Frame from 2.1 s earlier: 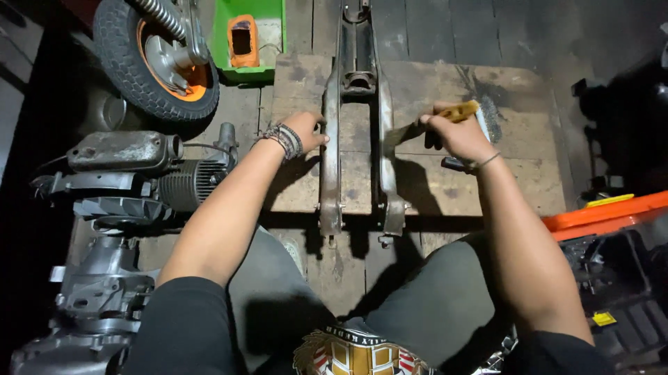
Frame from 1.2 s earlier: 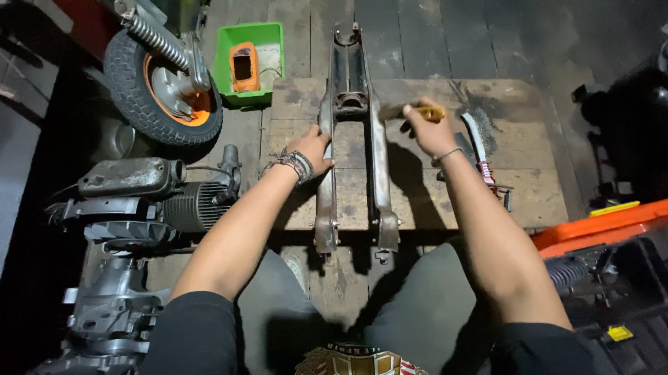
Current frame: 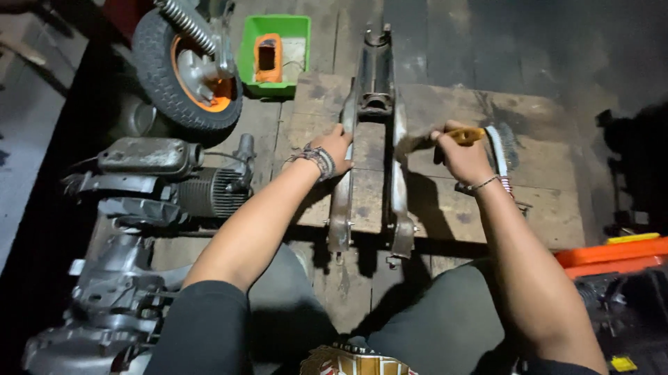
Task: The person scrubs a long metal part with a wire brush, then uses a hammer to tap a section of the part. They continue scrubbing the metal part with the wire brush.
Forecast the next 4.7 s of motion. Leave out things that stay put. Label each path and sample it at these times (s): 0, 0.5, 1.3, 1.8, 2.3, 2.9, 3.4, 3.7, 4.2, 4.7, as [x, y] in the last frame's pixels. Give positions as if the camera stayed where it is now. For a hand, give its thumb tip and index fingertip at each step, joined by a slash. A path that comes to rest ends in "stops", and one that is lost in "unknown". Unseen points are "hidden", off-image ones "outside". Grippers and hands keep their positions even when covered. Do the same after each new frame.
yellow-handled brush: [444, 139] [430, 135] [435, 128] [431, 128] [429, 137] [427, 153] [450, 134] [442, 140] [439, 142] [436, 147]
right hand: [427, 140]/[427, 144] [422, 134]/[418, 135] [421, 132]/[418, 137] [424, 129]/[417, 125] [419, 140]/[414, 135] [420, 150]/[417, 156] [436, 135]/[438, 142] [428, 142]/[431, 148] [424, 142]/[428, 142] [421, 149]/[432, 149]

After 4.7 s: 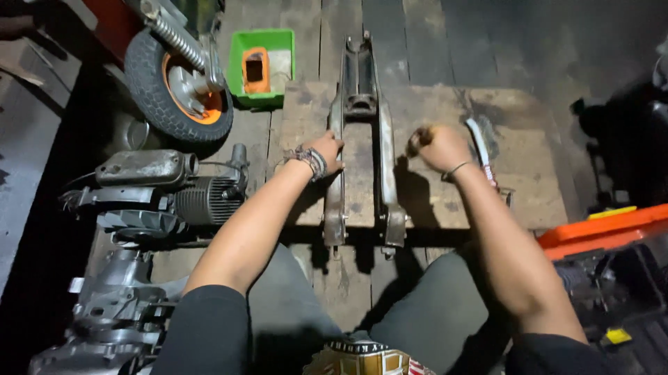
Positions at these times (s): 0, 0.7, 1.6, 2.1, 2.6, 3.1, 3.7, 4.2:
yellow-handled brush: [420, 140] [411, 157] [393, 165] [416, 133] [420, 127] [418, 116] [374, 132] [332, 107]
left hand: [345, 165]/[341, 147] [344, 166]/[340, 149] [343, 168]/[339, 151] [341, 172]/[338, 151] [342, 169]/[338, 151] [344, 168]/[342, 149] [367, 132]/[360, 134] [333, 125]/[328, 118]
right hand: [406, 142]/[416, 142] [402, 166]/[410, 164] [396, 176]/[386, 166] [405, 134]/[404, 133] [408, 126]/[413, 124] [410, 115]/[414, 112] [378, 157]/[367, 117] [374, 152]/[377, 103]

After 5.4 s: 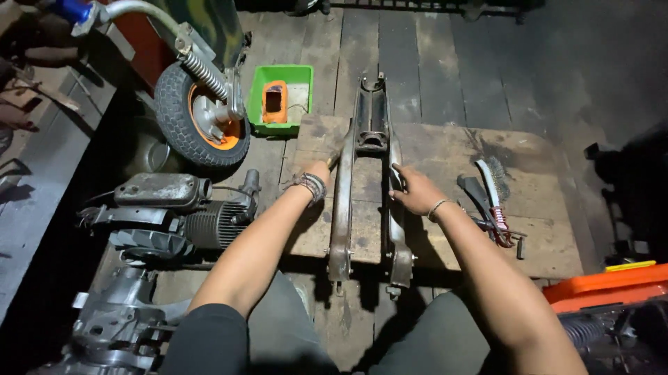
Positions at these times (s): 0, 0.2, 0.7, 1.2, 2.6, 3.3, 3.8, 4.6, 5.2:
yellow-handled brush: [327, 165] [325, 168] [331, 166] [337, 173] [330, 181] [305, 177] [311, 180] [334, 184] [318, 181]
left hand: [327, 174]/[322, 177] [322, 173]/[317, 175] [324, 172]/[323, 172] [333, 178]/[331, 179] [332, 183]/[325, 184] [312, 181]/[303, 179] [314, 183]/[307, 183] [322, 187]/[324, 189] [316, 184]/[312, 183]

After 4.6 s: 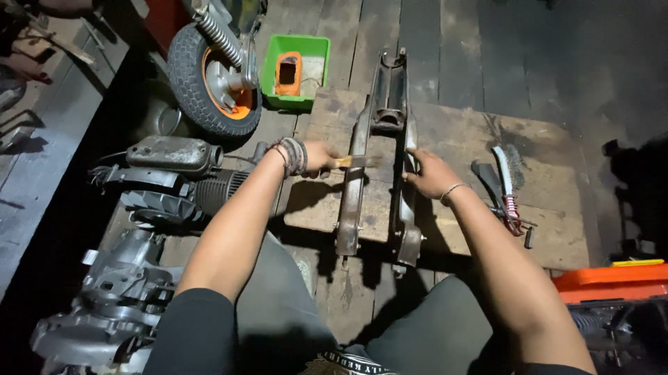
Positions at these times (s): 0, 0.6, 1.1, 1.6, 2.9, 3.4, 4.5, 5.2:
yellow-handled brush: [345, 161] [329, 157] [341, 154] [357, 143] [330, 146] [354, 136] [366, 127] [363, 126]
left hand: [333, 163]/[335, 166] [328, 159]/[323, 159] [340, 157]/[336, 149] [348, 151]/[346, 150] [326, 149]/[322, 149] [347, 143]/[342, 145] [355, 138]/[352, 138] [357, 132]/[351, 139]

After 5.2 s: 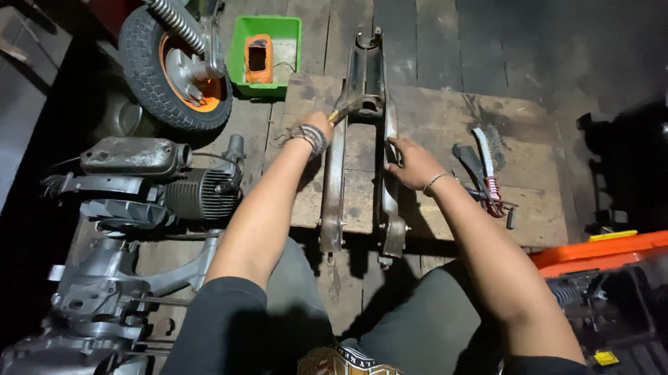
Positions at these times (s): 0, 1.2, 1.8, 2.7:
yellow-handled brush: [339, 115] [371, 131] [365, 129] [364, 131]
left hand: [334, 122]/[328, 129] [365, 126]/[361, 121] [343, 152]/[337, 131] [338, 148]/[338, 128]
right hand: [387, 167]/[389, 140] [373, 152]/[367, 115] [358, 142]/[366, 135] [353, 139]/[355, 129]

